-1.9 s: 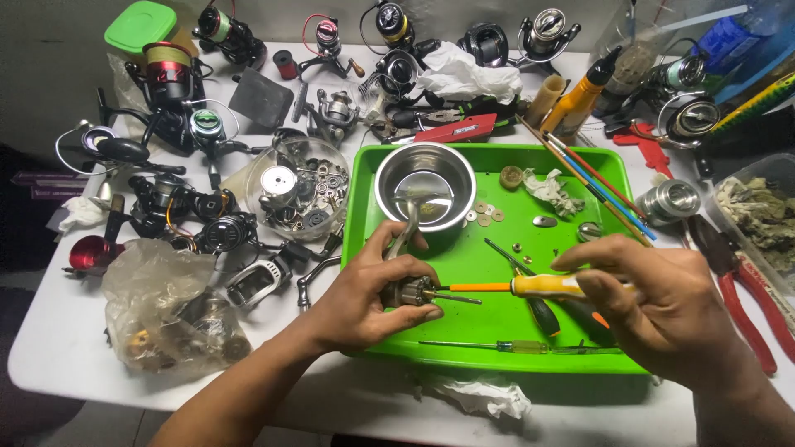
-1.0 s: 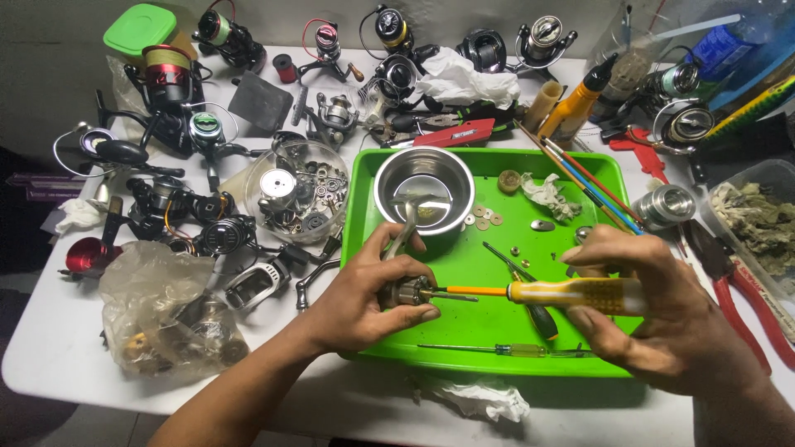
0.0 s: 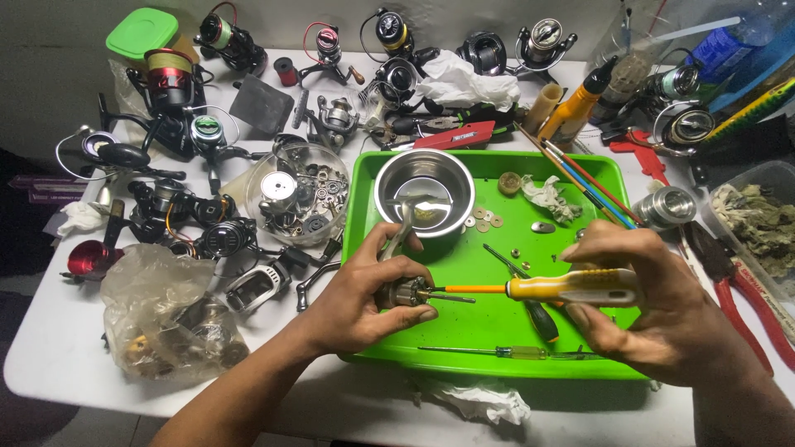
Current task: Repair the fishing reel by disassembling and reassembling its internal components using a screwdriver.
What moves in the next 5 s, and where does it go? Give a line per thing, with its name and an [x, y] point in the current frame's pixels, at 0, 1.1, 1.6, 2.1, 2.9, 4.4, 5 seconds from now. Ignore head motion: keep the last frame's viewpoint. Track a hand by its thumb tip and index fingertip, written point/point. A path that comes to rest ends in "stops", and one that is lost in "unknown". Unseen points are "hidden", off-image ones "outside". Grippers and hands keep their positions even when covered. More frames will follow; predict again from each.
yellow and white screwdriver: [537, 289] [534, 287] [536, 287] [538, 287] [536, 291] [531, 274] [497, 286]
right hand: [572, 310]/[576, 258] [573, 316]/[572, 250] [587, 296]/[571, 252] [605, 300]/[574, 236] [571, 315]/[578, 255] [572, 295]/[543, 276] [514, 298]/[502, 282]

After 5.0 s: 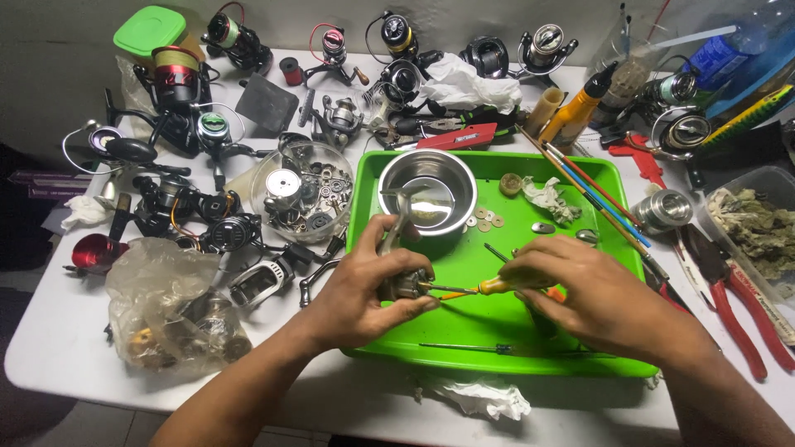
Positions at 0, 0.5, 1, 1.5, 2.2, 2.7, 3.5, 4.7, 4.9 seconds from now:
silver fishing reel body with shaft: [404, 279] [426, 298] [433, 299] [439, 301] [477, 295] [477, 298] [476, 296] [377, 241] [382, 241]
yellow and white screwdriver: [499, 286] [479, 284] stops
left hand: [430, 309]/[428, 275] [453, 325]/[445, 305] [457, 321]/[441, 307] [453, 314]/[438, 315] [456, 307]/[451, 314] [456, 302]/[450, 313] [458, 305]/[452, 314] [413, 253]/[400, 227] [415, 254]/[402, 227]
right hand: [516, 298]/[504, 282] [464, 305]/[471, 321] [460, 311]/[467, 321] [465, 323]/[465, 325] [468, 317]/[468, 330] [466, 323]/[472, 336] [467, 321]/[468, 329] [426, 338]/[421, 331] [412, 340]/[415, 341]

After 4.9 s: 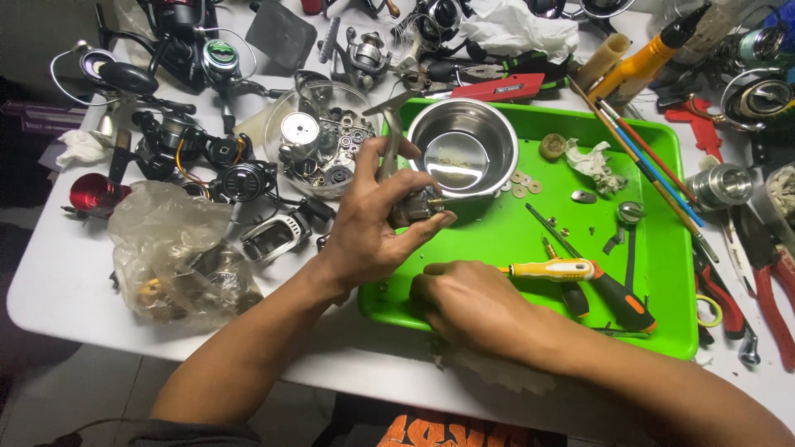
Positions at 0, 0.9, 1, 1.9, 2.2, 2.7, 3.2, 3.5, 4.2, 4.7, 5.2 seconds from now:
silver fishing reel body with shaft: [412, 201] [439, 242] [444, 250] [432, 239] [408, 209] [375, 170] [363, 167] [360, 165] [395, 223] [367, 173] [369, 165]
yellow and white screwdriver: [534, 269] [534, 269] [534, 269] [525, 264] [558, 240] [547, 238] [526, 243] [508, 239] [530, 250] [521, 251] [527, 262]
left hand: [448, 218]/[436, 187] [466, 266]/[462, 231] [465, 275]/[466, 240] [458, 277]/[467, 244] [438, 235]/[442, 212] [402, 193]/[407, 173] [390, 188]/[394, 166] [387, 187]/[394, 166] [425, 256]/[426, 226] [404, 198]/[402, 174] [403, 189]/[397, 163]
right hand: [430, 307]/[432, 308] [487, 267]/[498, 253] [475, 264]/[485, 257] [544, 274]/[536, 261] [569, 264]/[570, 247] [561, 269]/[554, 239] [539, 275]/[541, 253] [523, 272]/[517, 241] [520, 263]/[522, 239] [525, 264]/[521, 241] [525, 277]/[519, 246]

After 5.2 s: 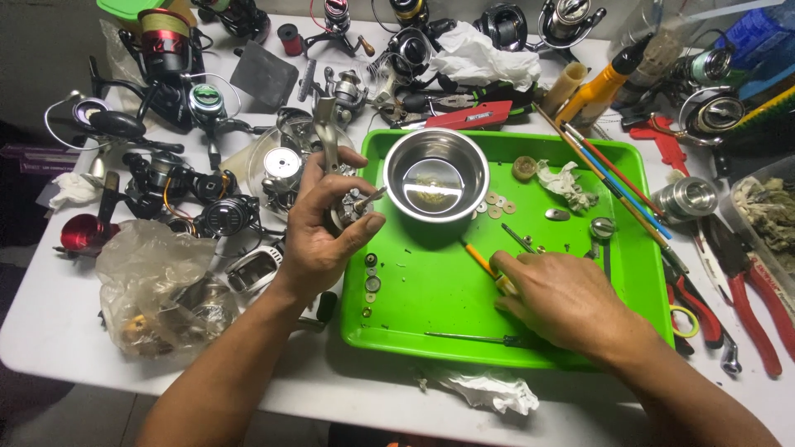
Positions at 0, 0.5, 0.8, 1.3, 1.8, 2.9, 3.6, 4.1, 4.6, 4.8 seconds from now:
silver fishing reel body with shaft: [347, 199] [348, 197] [346, 200] [345, 200] [328, 182] [322, 192] [301, 186] [294, 182] [304, 192] [346, 226]
yellow and white screwdriver: [504, 283] [512, 285] [514, 284] [515, 254] [472, 287] [445, 326] [401, 263] [373, 234] [413, 260] [484, 270]
left hand: [379, 220]/[373, 195] [379, 219]/[373, 195] [376, 218]/[372, 195] [376, 218]/[372, 195] [359, 204]/[352, 179] [353, 209]/[348, 188] [329, 197]/[328, 178] [324, 192]/[324, 172] [336, 207]/[330, 183] [384, 235]/[375, 210]
right hand: [508, 296]/[500, 266] [522, 298]/[503, 270] [526, 301]/[519, 281] [522, 283]/[535, 258] [489, 307]/[458, 299] [467, 326]/[465, 320] [409, 275]/[420, 268] [385, 246]/[388, 237] [399, 281]/[413, 268] [435, 295]/[439, 281]

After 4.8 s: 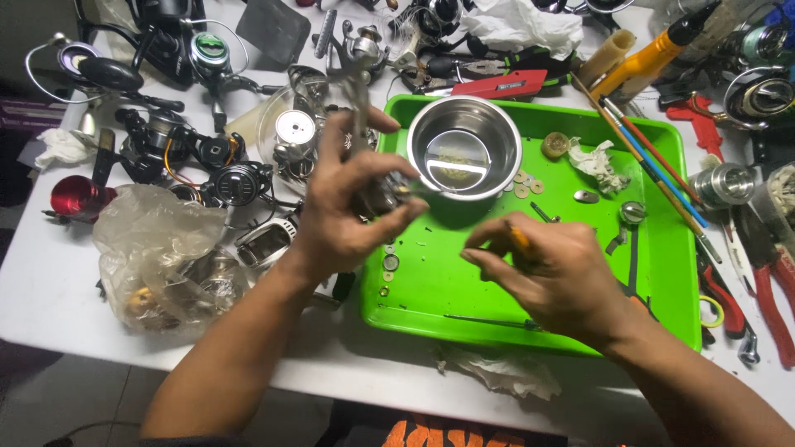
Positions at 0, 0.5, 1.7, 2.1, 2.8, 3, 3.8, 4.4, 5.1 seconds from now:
silver fishing reel body with shaft: [379, 189] [435, 241] [449, 261] [451, 260] [450, 270] [460, 282] [459, 283] [404, 197] [399, 192]
yellow and white screwdriver: [520, 241] [625, 304] [552, 319] [597, 271] [624, 328] [606, 339] [610, 338] [791, 199] [430, 302]
left hand: [420, 200]/[411, 172] [468, 263]/[466, 232] [477, 286]/[482, 252] [475, 284]/[480, 250] [478, 303]/[486, 273] [486, 321]/[516, 267] [485, 316]/[518, 261] [421, 220]/[438, 180] [425, 217]/[436, 180]
right hand: [466, 265]/[471, 251] [520, 288]/[545, 279] [486, 282]/[484, 284] [519, 284]/[522, 274] [531, 293]/[546, 280] [532, 296]/[532, 284] [542, 286]/[537, 273] [730, 153]/[702, 188] [424, 312]/[450, 308]

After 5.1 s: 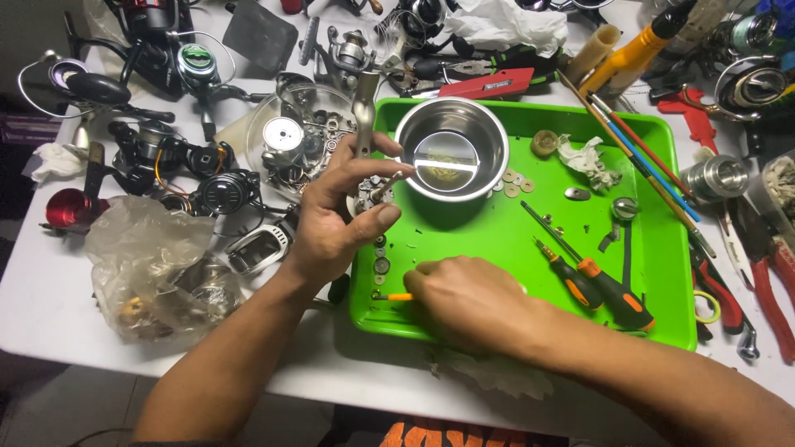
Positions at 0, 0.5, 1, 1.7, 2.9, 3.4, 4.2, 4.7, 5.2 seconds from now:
silver fishing reel body with shaft: [370, 186] [368, 189] [350, 176] [340, 180] [375, 199] [374, 199] [366, 184] [370, 190] [371, 192]
yellow and white screwdriver: [416, 297] [687, 183] [471, 280] [392, 290] [550, 236] [524, 243] [470, 271] [444, 276] [422, 265]
left hand: [396, 210]/[407, 174] [393, 212]/[403, 177] [372, 191]/[383, 162] [363, 198]/[372, 166] [409, 220]/[412, 189] [406, 221]/[409, 194] [396, 202]/[396, 175] [401, 212]/[399, 180] [401, 213]/[402, 181]
right hand: [410, 307]/[435, 301] [631, 168]/[597, 189] [460, 300]/[448, 280] [421, 297]/[414, 299] [539, 224]/[506, 217] [503, 242]/[483, 238] [481, 282]/[466, 263] [444, 258]/[440, 245] [424, 259]/[429, 249]

